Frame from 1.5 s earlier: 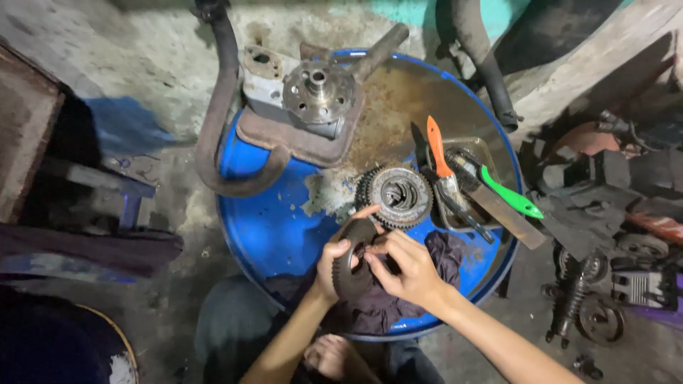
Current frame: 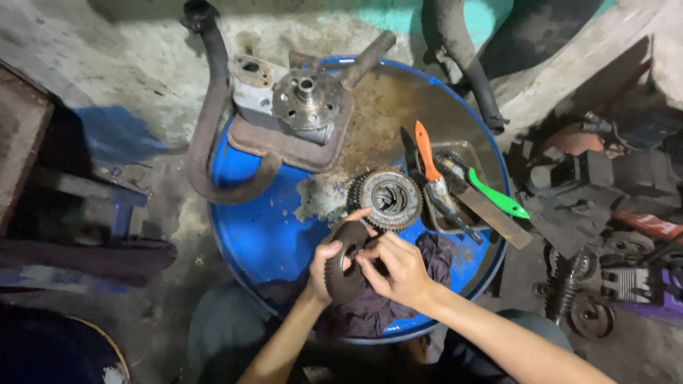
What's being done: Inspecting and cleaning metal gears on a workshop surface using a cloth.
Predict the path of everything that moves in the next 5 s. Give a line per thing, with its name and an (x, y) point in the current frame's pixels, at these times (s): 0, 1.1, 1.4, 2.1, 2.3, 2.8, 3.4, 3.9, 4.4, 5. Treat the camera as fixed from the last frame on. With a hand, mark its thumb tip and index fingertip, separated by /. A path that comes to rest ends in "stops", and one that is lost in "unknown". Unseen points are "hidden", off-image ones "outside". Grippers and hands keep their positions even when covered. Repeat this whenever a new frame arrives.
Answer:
dark metal gear: (347, 261) (348, 265) (348, 264) (348, 263) (346, 262) (344, 264) (340, 262) (336, 274) (343, 314) (335, 296)
left hand: (339, 244)/(367, 209) (341, 252)/(372, 213) (344, 251)/(371, 210) (345, 251)/(371, 212) (336, 247)/(368, 212) (336, 249)/(368, 213) (334, 252)/(367, 213) (332, 265)/(364, 224) (350, 305)/(357, 280) (329, 303)/(360, 240)
right hand: (359, 256)/(362, 255) (364, 281)/(367, 276) (365, 257)/(375, 259) (367, 273)/(376, 270) (364, 276)/(366, 270) (360, 268)/(358, 261) (350, 261)/(352, 255) (346, 272)/(346, 265) (347, 330)/(351, 321) (350, 294)/(347, 285)

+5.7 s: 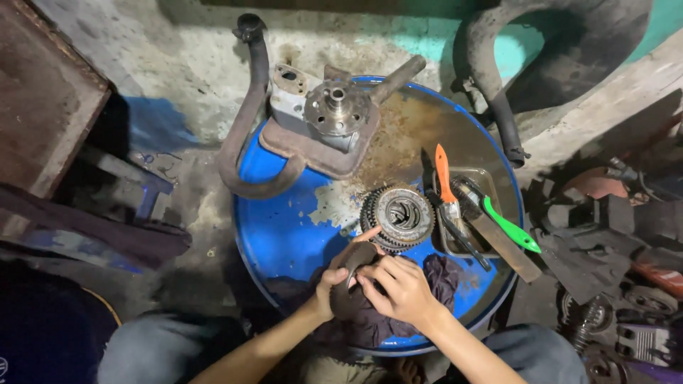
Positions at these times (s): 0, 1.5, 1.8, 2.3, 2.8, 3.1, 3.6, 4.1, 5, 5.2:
left hand: (343, 271)/(379, 231) (362, 278)/(386, 230) stops
right hand: (361, 276)/(363, 273) (369, 282)/(373, 283) (370, 284)/(379, 283) (372, 283)/(382, 287) (369, 285)/(380, 292) (367, 288)/(377, 293) (372, 277)/(381, 283) (374, 277)/(383, 283) (371, 285)/(378, 291) (372, 276)/(379, 279)

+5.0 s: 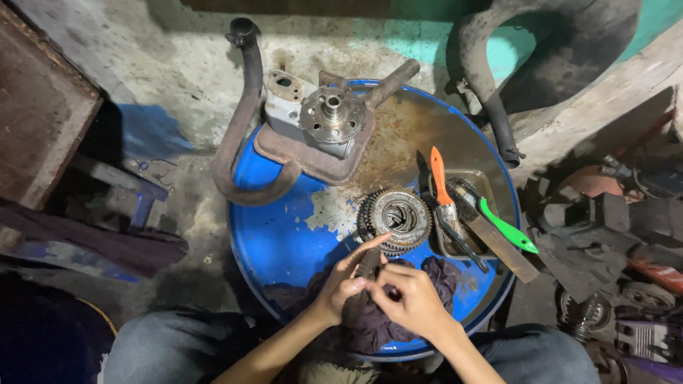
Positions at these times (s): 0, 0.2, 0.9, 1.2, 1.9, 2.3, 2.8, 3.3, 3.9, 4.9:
dark metal gear: (361, 284) (361, 283) (360, 285) (359, 284) (360, 284) (360, 284) (357, 281) (340, 260) (346, 270) (349, 273)
small dark abrasive scrap: hidden hidden hidden hidden hidden hidden hidden (415, 248) (367, 243) hidden
left hand: (361, 284)/(389, 236) (361, 282)/(387, 235) (361, 283)/(389, 236) (361, 284)/(387, 235) (360, 282)/(388, 235) (359, 281)/(387, 234) (353, 266)/(383, 230) (314, 226)/(360, 207) (327, 221)/(382, 227) (340, 233)/(371, 240)
right hand: (372, 288)/(379, 294) (373, 279)/(380, 282) (372, 290)/(378, 293) (372, 284)/(375, 284) (368, 290)/(376, 294) (371, 282)/(380, 288) (374, 276)/(382, 279) (412, 253)/(417, 244) (379, 249)/(370, 247) (350, 295)/(345, 287)

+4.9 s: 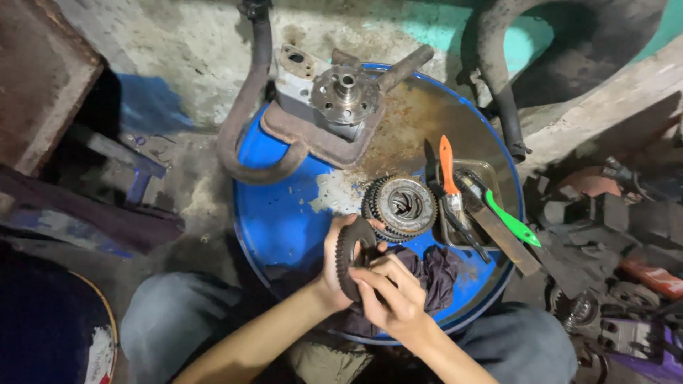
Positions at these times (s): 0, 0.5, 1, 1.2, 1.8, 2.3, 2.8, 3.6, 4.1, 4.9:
dark metal gear: (355, 257) (366, 263) (348, 253) (353, 257) (349, 233) (368, 252) (358, 247) (360, 261) (360, 256) (356, 260)
small dark abrasive scrap: hidden hidden (365, 253) (394, 243) (379, 250) (399, 228) (394, 230) (388, 226) (373, 276) (385, 229)
left hand: (348, 216)/(379, 225) (361, 220)/(378, 231) (347, 203)/(363, 221) (356, 206)/(347, 207) (343, 222)/(335, 212) (340, 214)/(366, 234) (334, 209)/(380, 211) (352, 236)/(385, 223) (342, 227)/(379, 222) (336, 232)/(373, 217)
right hand: (358, 279)/(354, 271) (377, 246)/(375, 235) (374, 257)/(370, 255) (402, 245)/(397, 245) (382, 256)/(387, 252) (401, 234)/(405, 221) (400, 235)/(402, 230) (384, 235)/(388, 240) (374, 290)/(381, 291) (385, 242)/(383, 239)

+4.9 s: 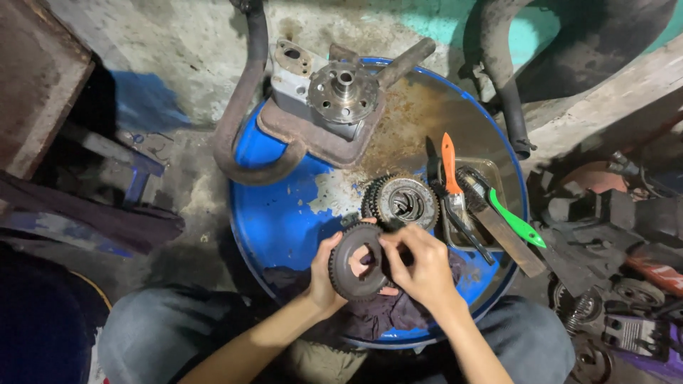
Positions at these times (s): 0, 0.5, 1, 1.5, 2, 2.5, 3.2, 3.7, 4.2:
small dark abrasive scrap: (387, 230) (384, 250) (382, 239) (380, 228) hidden hidden (387, 254) hidden hidden
left hand: (338, 234)/(376, 218) (335, 226)/(371, 215) (336, 232)/(374, 216) (336, 233)/(372, 218) (336, 232)/(375, 218) (339, 240)/(366, 235) (340, 236)/(374, 219) (345, 234)/(353, 256) (344, 248)/(375, 231)
right hand: (388, 244)/(386, 240) (390, 259)/(390, 252) (349, 287)/(346, 277) (383, 241)/(383, 232) (364, 295)/(362, 292) (360, 250)/(361, 241) (390, 263)/(391, 257) (373, 234)/(373, 234) (358, 279)/(357, 272)

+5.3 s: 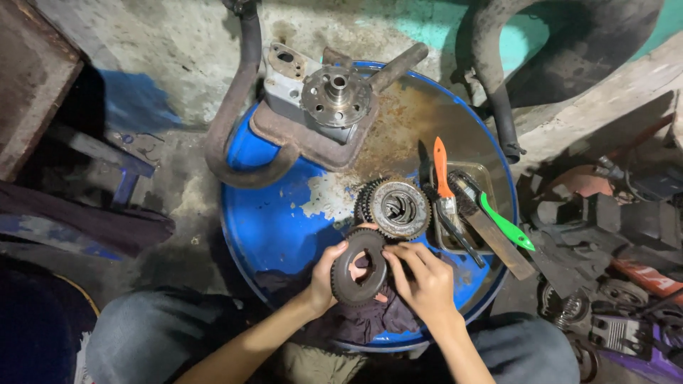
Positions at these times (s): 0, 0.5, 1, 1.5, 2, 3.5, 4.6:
small dark abrasive scrap: (385, 247) (386, 256) (387, 265) (388, 275) (372, 233) hidden (386, 266)
left hand: (344, 243)/(376, 224) (332, 257)/(354, 258) (339, 245)/(373, 231) (341, 240)/(377, 227) (334, 232)/(377, 231) (334, 235)/(370, 228) (334, 228)/(373, 220)
right hand: (390, 256)/(392, 249) (353, 242)/(351, 244) (355, 300)/(345, 297) (389, 282)/(405, 279) (369, 235)/(389, 245) (358, 261)/(361, 264) (392, 280)/(391, 274)

